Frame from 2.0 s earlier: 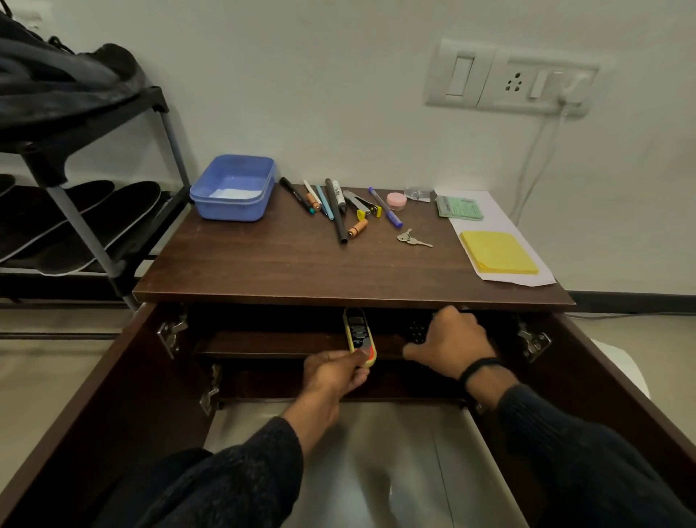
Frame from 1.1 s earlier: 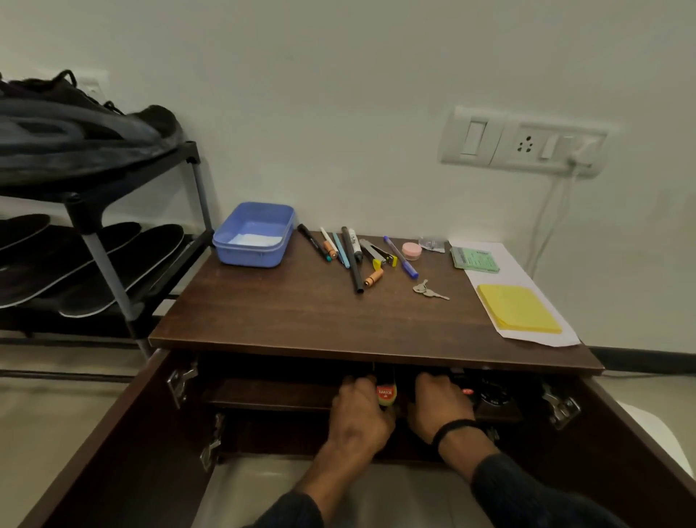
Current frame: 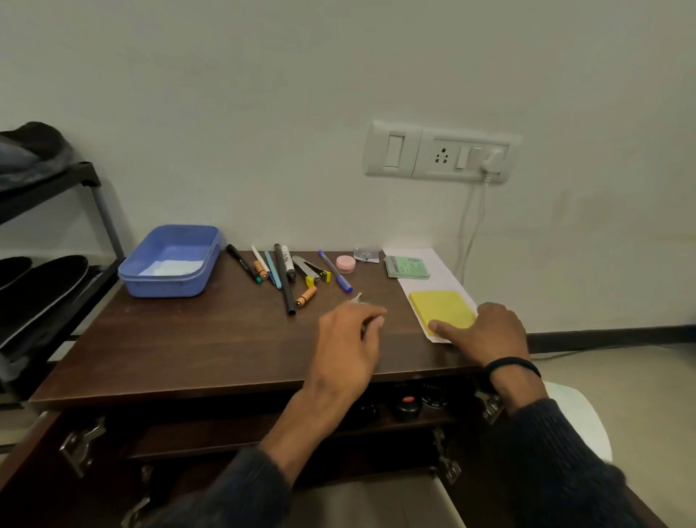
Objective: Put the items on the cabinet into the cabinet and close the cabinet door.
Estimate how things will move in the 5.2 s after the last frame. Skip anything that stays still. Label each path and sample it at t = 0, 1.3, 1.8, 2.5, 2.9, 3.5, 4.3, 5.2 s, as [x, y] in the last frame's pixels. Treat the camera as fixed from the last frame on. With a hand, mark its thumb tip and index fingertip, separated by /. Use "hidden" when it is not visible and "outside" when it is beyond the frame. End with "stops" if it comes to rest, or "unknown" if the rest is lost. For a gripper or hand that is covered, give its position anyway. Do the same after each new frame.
small green box: [407, 267] [368, 303] [244, 458] [232, 404] [232, 405] [229, 410] stops
yellow sticky note pad: [442, 309] [459, 301] [316, 486] [280, 404] stops
white paper envelope: [433, 282] [433, 282] [433, 282] [433, 282] [433, 282] [433, 282] [444, 357] outside
left hand: [380, 318]/[386, 307] [359, 325]/[358, 312] [233, 479]/[236, 473] [229, 409]/[206, 416] [238, 412]/[204, 414] [388, 403]/[387, 412] [424, 380]/[436, 397] outside
right hand: [425, 323]/[470, 328] [471, 323]/[483, 303] [349, 475]/[334, 453] [300, 405]/[315, 401] [295, 412]/[310, 397] [472, 357]/[471, 382] [443, 433]/[448, 425] outside

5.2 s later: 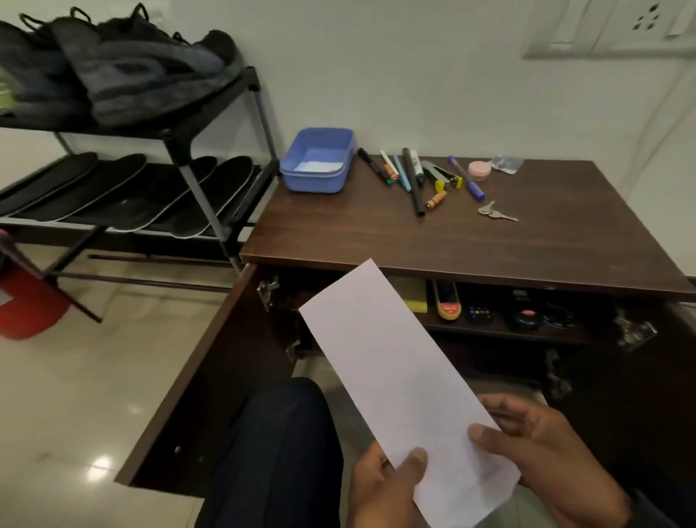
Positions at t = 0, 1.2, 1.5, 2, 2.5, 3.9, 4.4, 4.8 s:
white paper envelope: [405, 386] [333, 291] [317, 287] [321, 291] [331, 286] [388, 291] stops
left hand: [440, 461]/[423, 442] [332, 306]/[324, 290] [328, 319]/[321, 298] [328, 338]/[318, 290] [336, 303]/[335, 291] [388, 180]/[388, 160] [382, 166]/[375, 158] [400, 201]/[388, 191]
right hand: [469, 437]/[463, 411] [343, 294]/[353, 293] [336, 278]/[343, 280] [379, 323]/[385, 321] [349, 307]/[351, 304] [411, 201]/[427, 202] [418, 205]/[429, 198] [433, 232]/[440, 219]

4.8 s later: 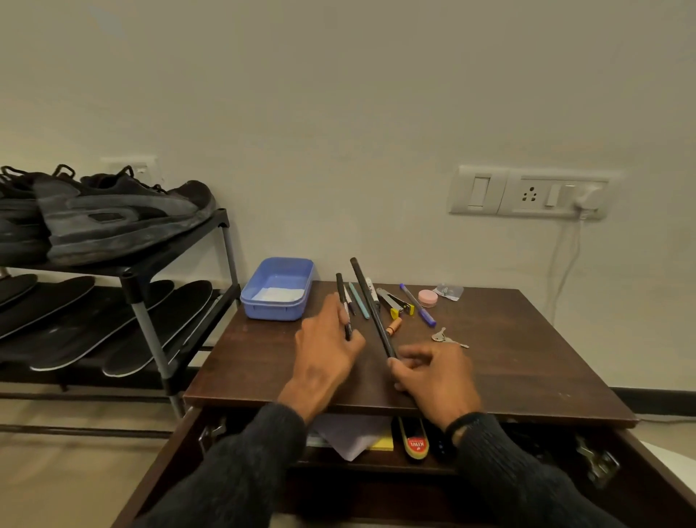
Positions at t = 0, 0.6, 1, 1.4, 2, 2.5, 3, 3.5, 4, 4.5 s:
black marker with teal tip: [344, 305] [407, 483] outside [437, 512] [477, 481] hidden hidden hidden hidden hidden
long black pen-like tube: [373, 309] [449, 434] outside [488, 515] hidden hidden hidden hidden hidden hidden
thin white pen with dark cap: [346, 291] [346, 291] [346, 291] [346, 291] [346, 291] [346, 291] [346, 291] [346, 291] [342, 281] [371, 289]
blue capped ballpoint pen: [419, 306] [419, 306] [419, 306] [419, 306] [419, 306] [419, 306] [419, 306] [419, 306] [412, 296] [418, 291]
left hand: [358, 332]/[347, 323] outside outside outside [482, 501]/[474, 484] outside/[474, 515] [482, 503]/[471, 491] [362, 314]/[358, 306] [351, 306]/[340, 296] [367, 317]/[367, 326]
right hand: [392, 363]/[398, 349] [471, 525]/[468, 504] outside outside [503, 516]/[506, 513] outside/[502, 527] [482, 480]/[483, 478] [416, 326]/[419, 322] [427, 303]/[431, 298] [421, 322]/[428, 307]

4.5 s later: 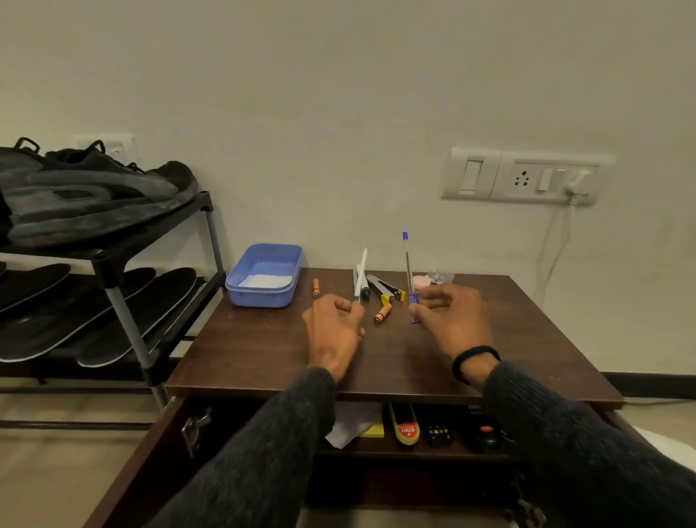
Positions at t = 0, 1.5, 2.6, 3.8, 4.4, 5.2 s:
thin white pen with dark cap: [361, 275] [423, 466] hidden hidden hidden [431, 466]
light blue pen: [355, 278] [355, 278] [355, 278] [347, 277] [419, 378] [404, 488]
white marker with black cap: [365, 287] [365, 287] [365, 287] [361, 270] [452, 345] [425, 482]
left hand: [357, 303]/[357, 312] [425, 486]/[418, 491] [426, 502]/[414, 508] [338, 289]/[329, 293] [405, 440]/[408, 430] [399, 525]/[394, 521]
right hand: [412, 308]/[419, 292] [454, 481]/[459, 479] [439, 491]/[432, 489] [364, 282]/[374, 274] [419, 382]/[430, 366] [426, 525]/[425, 514]

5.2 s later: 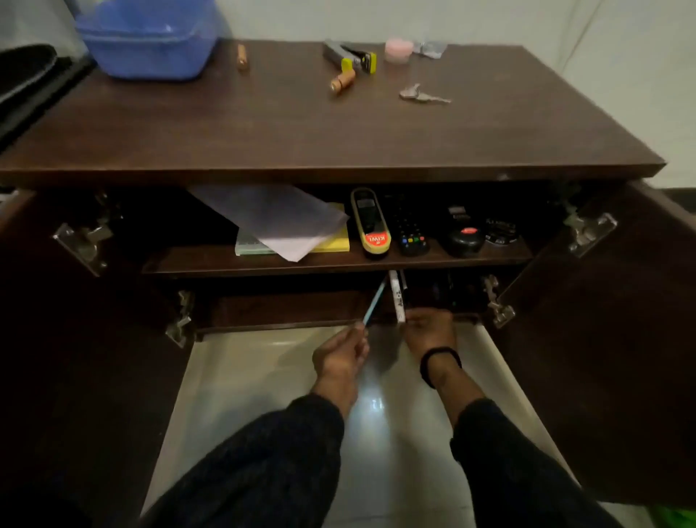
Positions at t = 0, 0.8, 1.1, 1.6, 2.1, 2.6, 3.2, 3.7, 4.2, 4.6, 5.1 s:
light blue pen: [374, 303] [378, 287] stops
white marker with black cap: [397, 296] [398, 280] stops
copper-coloured battery: [241, 57] [241, 57] [241, 57] [258, 82] [280, 117] [311, 168] hidden hidden hidden [350, 283] [350, 283]
copper-coloured battery with black band: [343, 81] [343, 81] [343, 81] [343, 81] [337, 83] [369, 102] [354, 305] [359, 299] [363, 292] [367, 287] [367, 287]
left hand: [368, 332]/[364, 330] [387, 305]/[374, 301] [392, 329]/[376, 316] [309, 48]/[291, 69] [244, 39]/[241, 3] [309, 171]/[273, 156] [340, 308]/[328, 314] [344, 291]/[334, 292] [372, 330]/[364, 305] [366, 102]/[385, 77] [347, 50]/[368, 43]
right hand: [396, 331]/[395, 321] [402, 292]/[407, 296] [374, 312]/[374, 288] [357, 67]/[349, 71] [343, 75]/[340, 70] [372, 138]/[377, 108] [362, 311]/[368, 319] [359, 289]/[367, 293] [383, 338]/[383, 312] [451, 97]/[433, 78] [418, 82]/[402, 81]

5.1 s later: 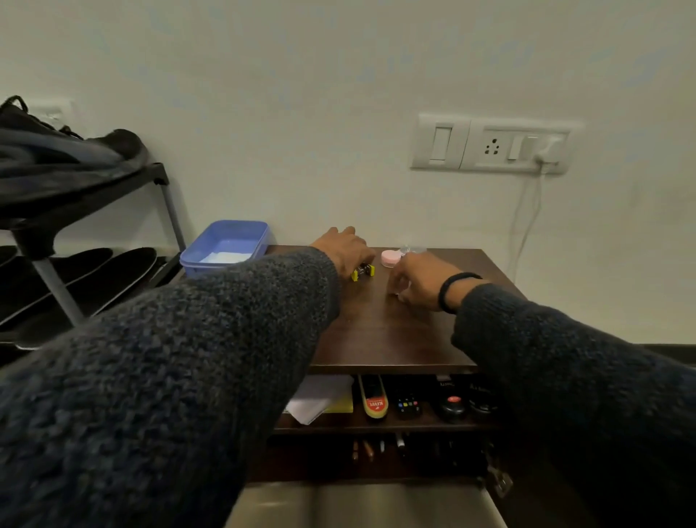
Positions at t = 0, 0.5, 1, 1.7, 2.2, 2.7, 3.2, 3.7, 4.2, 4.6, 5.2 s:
yellow and metal stapler: [362, 270] [355, 294] [275, 476] [311, 434] hidden hidden hidden hidden hidden hidden hidden
keys on a ring: [410, 305] [416, 315] [347, 494] hidden hidden hidden hidden hidden hidden hidden hidden
small round pink jar: [390, 258] [390, 258] [390, 258] [390, 258] [390, 258] [390, 258] [390, 258] [393, 257] [373, 268] [285, 335] [243, 491]
small clear plastic packet: [412, 250] [412, 250] [412, 250] [412, 250] [412, 250] [412, 250] [412, 253] [409, 257] [400, 258] [336, 319] [273, 493]
left hand: [355, 266]/[369, 259] [359, 310]/[352, 287] [279, 500]/[267, 492] [311, 435]/[297, 442] [321, 476]/[309, 454] [369, 366]/[362, 364] [404, 266]/[376, 261] [400, 261]/[378, 251] [387, 273]/[370, 264] [297, 350]/[283, 318] [252, 501]/[242, 475]
right hand: [403, 292]/[392, 288] [411, 293]/[405, 292] [337, 479]/[330, 477] [328, 442]/[326, 439] [332, 466]/[330, 472] [381, 363]/[378, 358] [408, 263]/[413, 244] [405, 259]/[404, 253] [408, 267]/[401, 259] [358, 334]/[344, 322] [304, 494]/[281, 492]

